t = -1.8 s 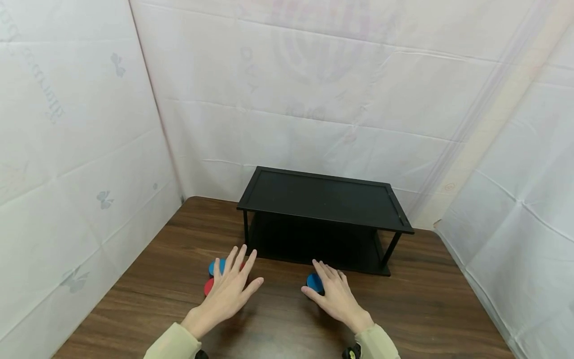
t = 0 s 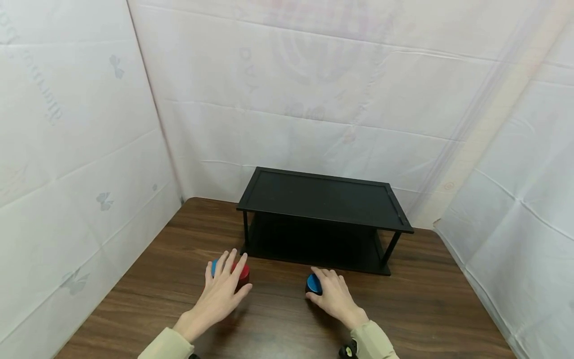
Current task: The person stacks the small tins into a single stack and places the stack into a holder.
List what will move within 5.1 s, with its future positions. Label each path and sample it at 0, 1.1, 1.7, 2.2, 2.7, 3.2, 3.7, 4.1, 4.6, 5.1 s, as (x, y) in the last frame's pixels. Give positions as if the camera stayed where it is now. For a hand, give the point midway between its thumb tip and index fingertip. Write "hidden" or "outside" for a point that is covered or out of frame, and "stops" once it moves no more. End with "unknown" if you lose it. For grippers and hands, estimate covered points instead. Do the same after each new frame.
left hand: (241, 270) (221, 281) (218, 284) (216, 286) (215, 289) (212, 290) stops

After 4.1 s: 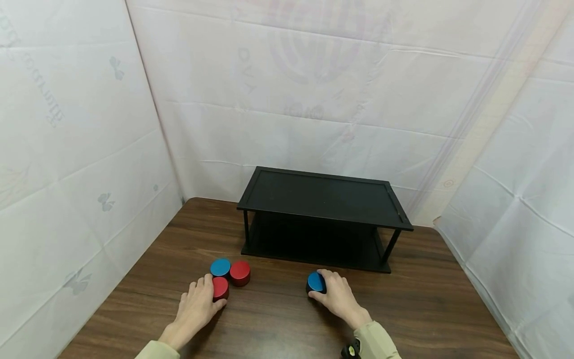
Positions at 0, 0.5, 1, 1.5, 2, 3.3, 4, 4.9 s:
small round red tin: (220, 288) (220, 288) (221, 289) (227, 291) (228, 291) (237, 287) (243, 287) (247, 287)
left hand: (209, 292) (210, 290) (212, 292) (217, 295) (219, 294) (230, 290) (235, 288) (241, 291)

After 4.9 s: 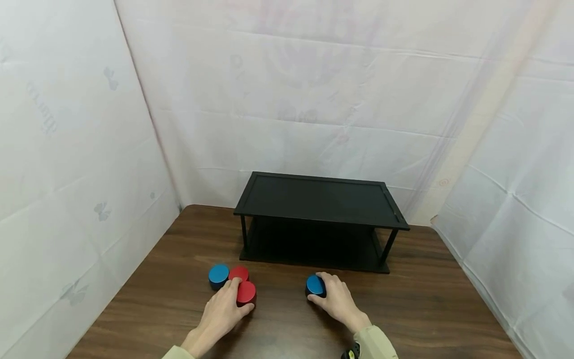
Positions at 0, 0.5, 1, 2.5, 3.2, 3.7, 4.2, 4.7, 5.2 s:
small round red tin: (246, 292) (251, 290) (252, 288) (264, 295) (276, 292) (282, 285) (287, 280) (291, 278) (294, 277)
left hand: (240, 296) (245, 293) (246, 290) (258, 298) (270, 293) (276, 286) (281, 281) (286, 279) (289, 279)

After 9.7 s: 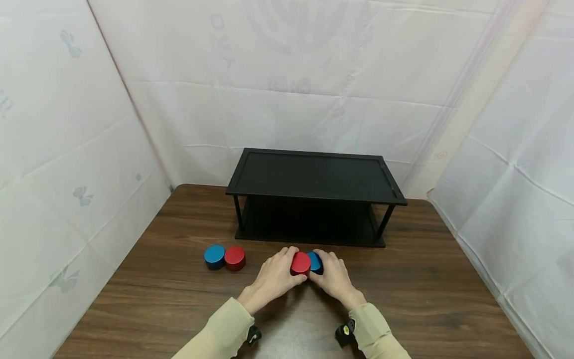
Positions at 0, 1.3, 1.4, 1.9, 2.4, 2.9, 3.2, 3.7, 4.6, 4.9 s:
small round red tin: (301, 263) (302, 266) (302, 266) (305, 264) (306, 262) (307, 262) (309, 262) (309, 263) (311, 261) (313, 258)
left hand: (295, 266) (297, 268) (297, 268) (299, 266) (300, 265) (301, 264) (303, 264) (303, 266) (306, 263) (307, 260)

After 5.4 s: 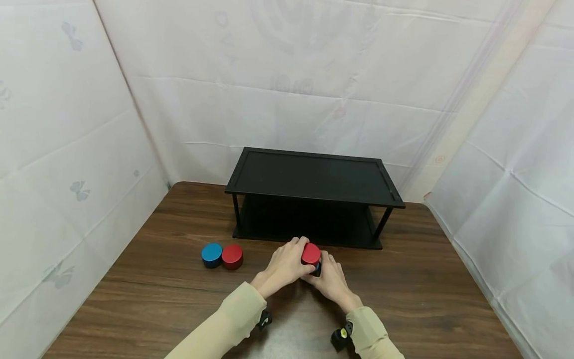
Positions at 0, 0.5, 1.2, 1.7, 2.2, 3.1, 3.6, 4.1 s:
left hand: (305, 256) (305, 254) (306, 256) (306, 257) (305, 259) (299, 263) (290, 256) (279, 252)

